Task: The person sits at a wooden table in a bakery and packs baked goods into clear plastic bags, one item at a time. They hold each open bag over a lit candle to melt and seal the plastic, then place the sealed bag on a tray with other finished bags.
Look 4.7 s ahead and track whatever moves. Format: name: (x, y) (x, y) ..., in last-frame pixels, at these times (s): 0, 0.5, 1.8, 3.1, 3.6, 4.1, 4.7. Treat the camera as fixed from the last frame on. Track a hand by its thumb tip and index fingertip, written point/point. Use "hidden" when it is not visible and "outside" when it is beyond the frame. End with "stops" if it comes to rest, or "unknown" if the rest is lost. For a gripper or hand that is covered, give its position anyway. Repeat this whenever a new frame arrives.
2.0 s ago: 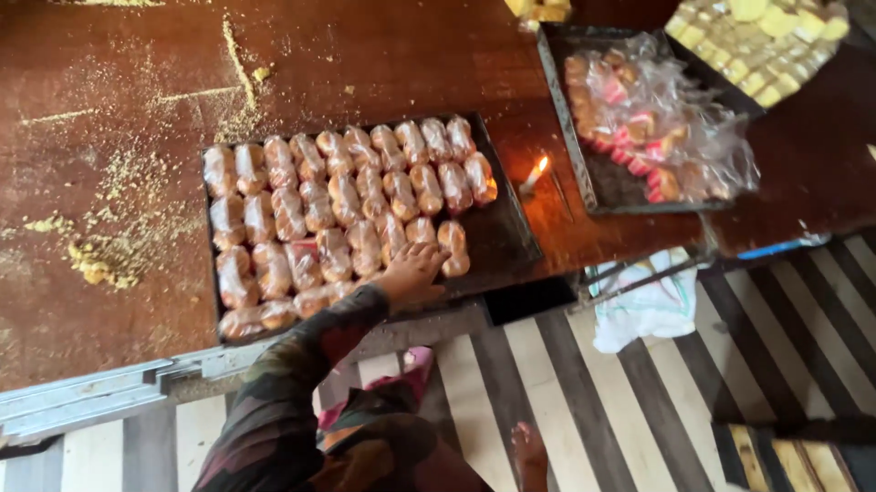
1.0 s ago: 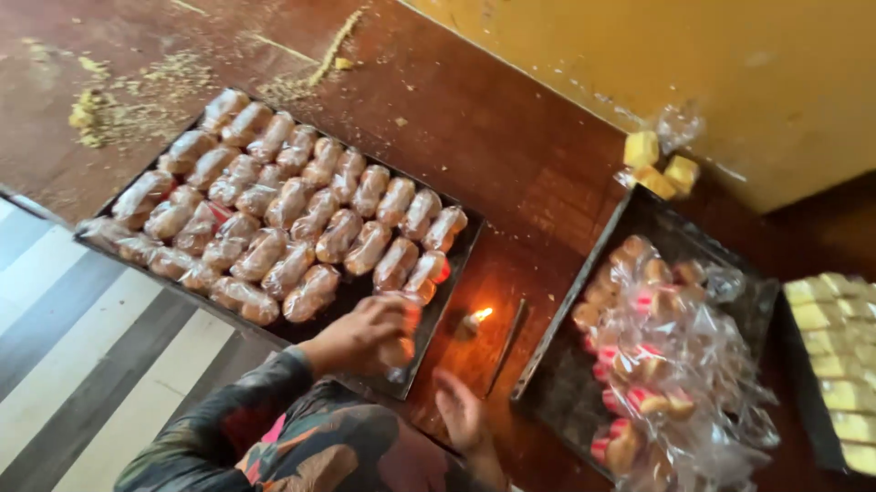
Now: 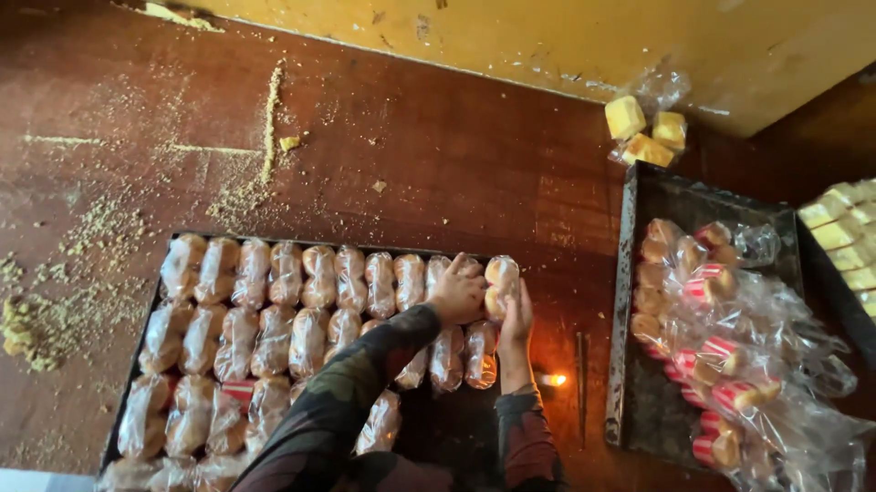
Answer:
clear bag of cupcakes: (501, 286) (490, 268) (474, 278) stops
clear bag of cupcakes: hidden hidden hidden (724, 427) (586, 431) (537, 476) (504, 468)
left hand: (485, 311)/(484, 295) (477, 298)/(476, 263) (431, 360)/(446, 341) (414, 368)/(417, 325) (539, 451)/(543, 391) outside (503, 457)/(496, 440)
right hand: (511, 296)/(519, 275) (501, 280)/(510, 265) (465, 330)/(477, 307) (718, 390)/(751, 397) (643, 454)/(625, 439) (522, 459)/(518, 443) (505, 488)/(508, 473)

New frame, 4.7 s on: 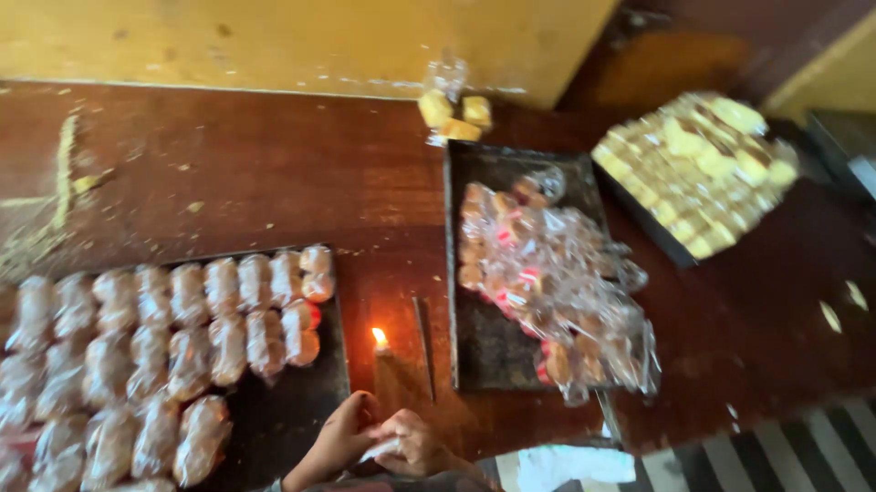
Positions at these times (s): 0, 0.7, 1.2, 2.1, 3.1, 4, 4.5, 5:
clear bag of cupcakes: (382, 440) (397, 397) (399, 374) (380, 392) (359, 376) (327, 303) (323, 314) (331, 310)
left hand: (385, 432)/(378, 419) (384, 378)/(382, 390) (381, 350)/(392, 366) (368, 392)/(376, 390) (344, 364)/(340, 354) (316, 337)/(314, 324) (312, 328)/(310, 299) (314, 335)/(318, 295)
right hand: (379, 456)/(379, 441) (399, 384)/(394, 380) (402, 341)/(398, 352) (384, 386)/(392, 383) (354, 388)/(357, 354) (322, 308)/(331, 283) (316, 323)/(319, 300) (314, 317)/(316, 296)

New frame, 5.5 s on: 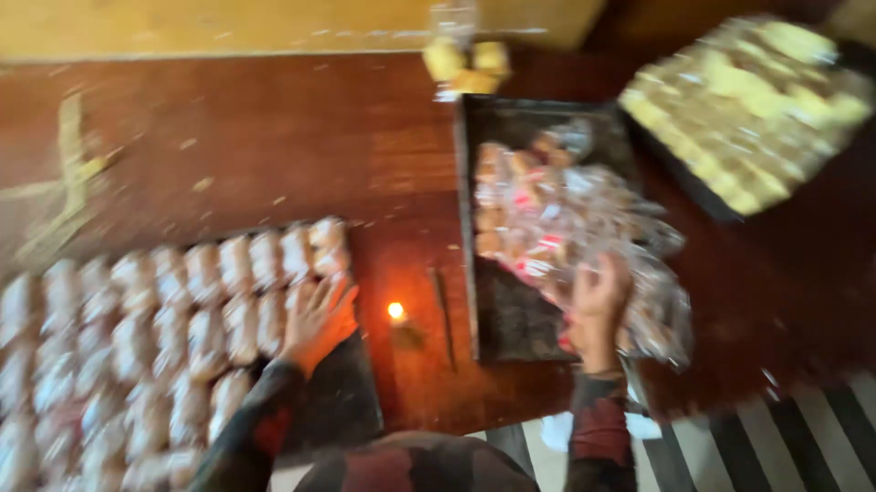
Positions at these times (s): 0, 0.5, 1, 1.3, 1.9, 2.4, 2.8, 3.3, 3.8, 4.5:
clear bag of cupcakes: (552, 256) (552, 256) (552, 256) (552, 256) (552, 256) (596, 295) (443, 397) (424, 409) (427, 411) (412, 402)
left hand: (358, 325)/(355, 285) (359, 320)/(353, 289) (361, 358)/(363, 337) (351, 379)/(351, 357) (345, 373)/(347, 347) (372, 388)/(378, 366) (427, 406)/(449, 380) (407, 430)/(422, 385) (405, 442)/(423, 439) (405, 403)/(414, 398)
right hand: (583, 271)/(593, 263) (605, 265)/(607, 269) (611, 242)/(643, 233) (596, 254)/(600, 258) (574, 264)/(591, 254) (585, 282)/(581, 276) (458, 406)/(462, 404) (442, 430)/(444, 397) (429, 396)/(429, 389) (417, 415)/(413, 408)

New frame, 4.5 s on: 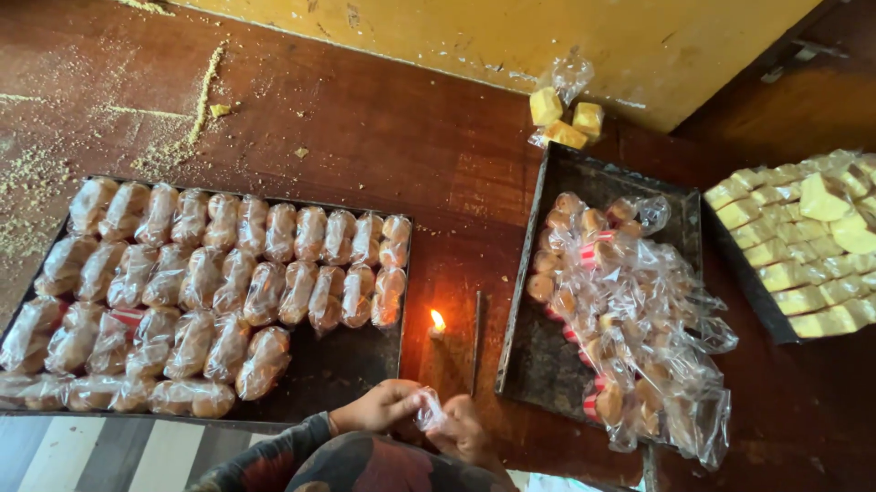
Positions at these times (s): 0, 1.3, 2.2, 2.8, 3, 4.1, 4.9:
clear bag of cupcakes: (428, 413) (446, 374) (433, 372) (439, 389) (425, 388) (305, 350) (315, 356)
clear bag of cupcakes: (610, 403) (610, 403) (610, 403) (610, 403) (610, 403) (610, 403) (579, 398)
left hand: (424, 411)/(431, 410) (436, 356)/(445, 366) (428, 366)/(439, 370) (433, 415)/(429, 411) (418, 396)/(409, 399) (335, 353)/(339, 339) (374, 359)/(377, 334)
right hand: (430, 427)/(429, 419) (447, 351)/(441, 357) (447, 355)/(450, 358) (439, 375)/(448, 371) (460, 364)/(454, 362) (564, 393)/(570, 387) (620, 408)/(619, 397)

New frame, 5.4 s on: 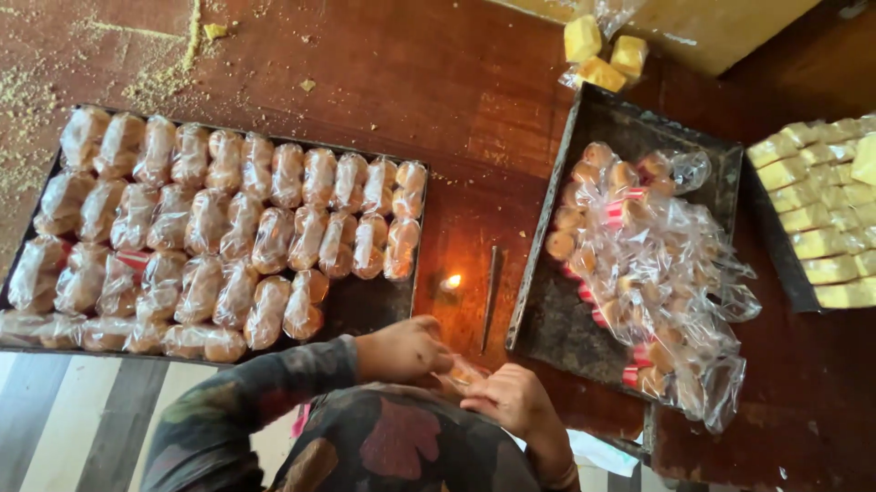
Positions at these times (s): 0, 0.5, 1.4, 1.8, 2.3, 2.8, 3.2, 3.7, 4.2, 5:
clear bag of cupcakes: (461, 374) (451, 372) (459, 364) (459, 358) (457, 341) (457, 322) (457, 321) (447, 348) (443, 348) (442, 366)
left hand: (436, 397)/(451, 378) (419, 381)/(415, 378) (456, 359)/(461, 360) (451, 347)/(451, 344) (448, 326)/(445, 337) (450, 302)/(449, 312) (452, 299)/(454, 310) (440, 340)/(449, 334) (436, 365)/(426, 365) (435, 378)/(428, 375)
right hand: (463, 408)/(468, 392) (464, 372)/(471, 368) (452, 369)/(458, 353) (454, 345)/(457, 338) (482, 297)/(496, 296) (468, 301)/(458, 305) (471, 299)/(461, 300) (462, 333)/(462, 335) (445, 337)/(452, 323) (451, 339)/(450, 334)

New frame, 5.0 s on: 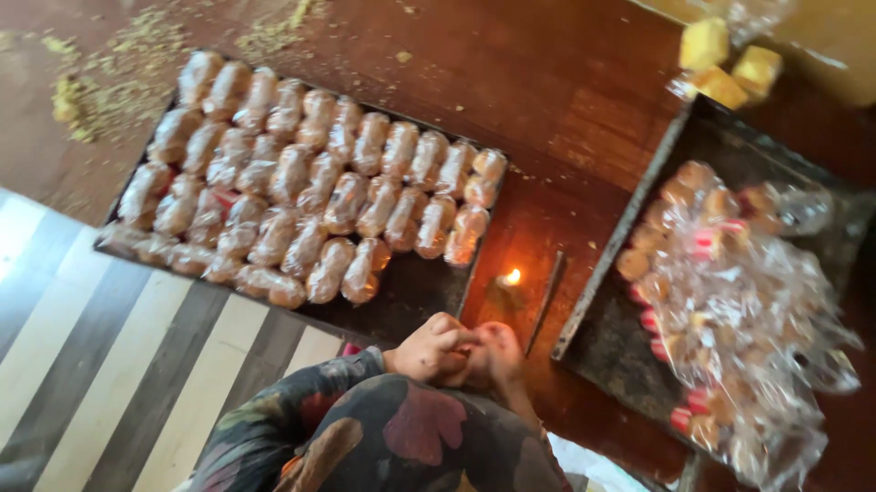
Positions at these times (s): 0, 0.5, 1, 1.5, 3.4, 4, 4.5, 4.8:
clear bag of cupcakes: (472, 358) (388, 276) (430, 267) (454, 281) (388, 300) stops
clear bag of cupcakes: (706, 421) (706, 421) (706, 421) (706, 421) (624, 407) (495, 394) (476, 389) (476, 388)
thin dark metal tool: (545, 302) (545, 302) (562, 391) (535, 454) hidden hidden hidden hidden
left hand: (463, 369)/(457, 364) (389, 294)/(383, 289) (394, 291)/(383, 271) (417, 294)/(433, 272) (404, 324)/(410, 284) (474, 402)/(486, 391) (457, 389)/(475, 378) (459, 419)/(487, 412)
right hand: (486, 333)/(486, 326) (504, 329)/(520, 310) (518, 429)/(524, 426) (488, 456)/(491, 456) (676, 436)/(675, 430) (496, 413)/(505, 399) (488, 408)/(494, 405) (491, 383)/(496, 378)

